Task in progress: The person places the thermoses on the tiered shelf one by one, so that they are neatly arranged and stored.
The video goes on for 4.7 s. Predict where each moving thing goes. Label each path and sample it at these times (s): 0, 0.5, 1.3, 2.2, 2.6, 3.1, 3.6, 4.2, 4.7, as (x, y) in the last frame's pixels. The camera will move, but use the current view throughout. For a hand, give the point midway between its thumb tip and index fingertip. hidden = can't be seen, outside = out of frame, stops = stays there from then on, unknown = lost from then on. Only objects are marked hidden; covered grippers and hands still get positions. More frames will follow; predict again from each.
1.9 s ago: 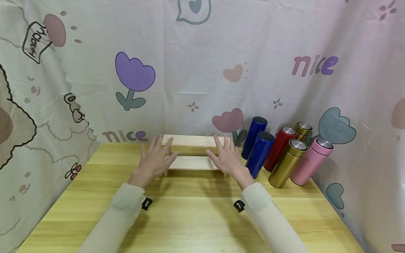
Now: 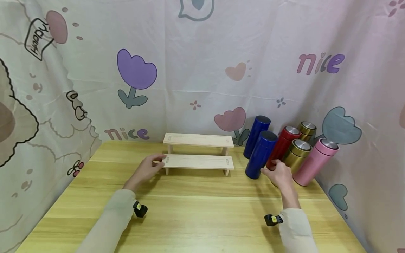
blue thermos: (261, 155) (261, 155) (261, 154) (259, 154) (256, 153) (257, 150) (256, 143) (253, 136) (249, 133)
right hand: (265, 167) (259, 169) (255, 166) (255, 165) (254, 164) (255, 160) (253, 152) (250, 147) (247, 143)

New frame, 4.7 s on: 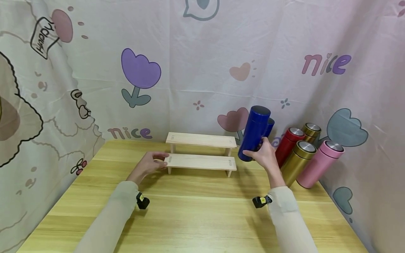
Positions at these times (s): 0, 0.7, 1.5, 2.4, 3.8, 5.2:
blue thermos: (254, 134) (248, 130) (240, 126) (231, 124) (220, 122) (212, 120)
right hand: (250, 144) (245, 141) (237, 138) (229, 136) (218, 133) (208, 131)

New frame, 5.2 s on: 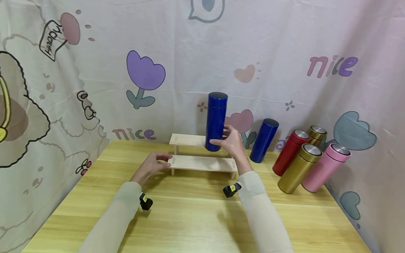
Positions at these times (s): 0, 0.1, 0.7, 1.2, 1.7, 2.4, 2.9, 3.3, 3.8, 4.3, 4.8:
blue thermos: (216, 122) (216, 122) (213, 121) (209, 120) (206, 119) (200, 117) (196, 115) (194, 115) (191, 116) (187, 116) (186, 116)
right hand: (212, 133) (212, 133) (209, 132) (205, 131) (200, 130) (194, 127) (191, 126) (188, 126) (185, 126) (182, 127) (182, 127)

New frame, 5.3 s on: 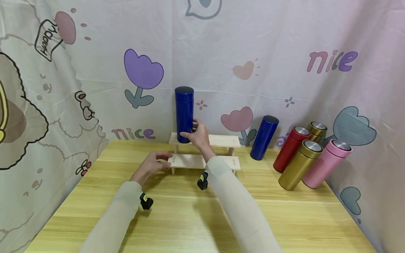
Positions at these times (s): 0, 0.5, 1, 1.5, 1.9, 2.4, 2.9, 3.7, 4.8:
right hand: (181, 126) (181, 126) (183, 126) (191, 131) (205, 139) (224, 149) (244, 155) (278, 163) (302, 179)

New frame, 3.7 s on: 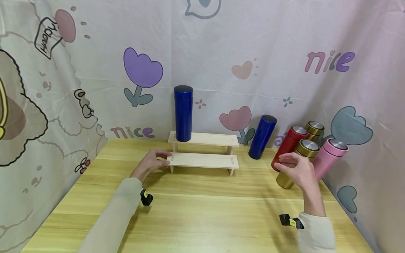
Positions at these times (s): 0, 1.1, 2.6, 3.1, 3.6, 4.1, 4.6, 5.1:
right hand: (275, 162) (299, 178) (290, 178) (287, 176) (287, 176) unknown

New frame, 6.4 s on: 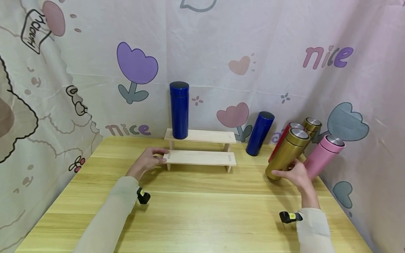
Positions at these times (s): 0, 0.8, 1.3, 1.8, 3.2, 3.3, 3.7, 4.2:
gold thermos: (287, 154) (273, 148) (262, 142) (252, 135) (233, 121) (231, 119) (227, 116) (223, 113)
right hand: (277, 168) (262, 162) (252, 154) (243, 149) (226, 134) (225, 133) (221, 129) (218, 125)

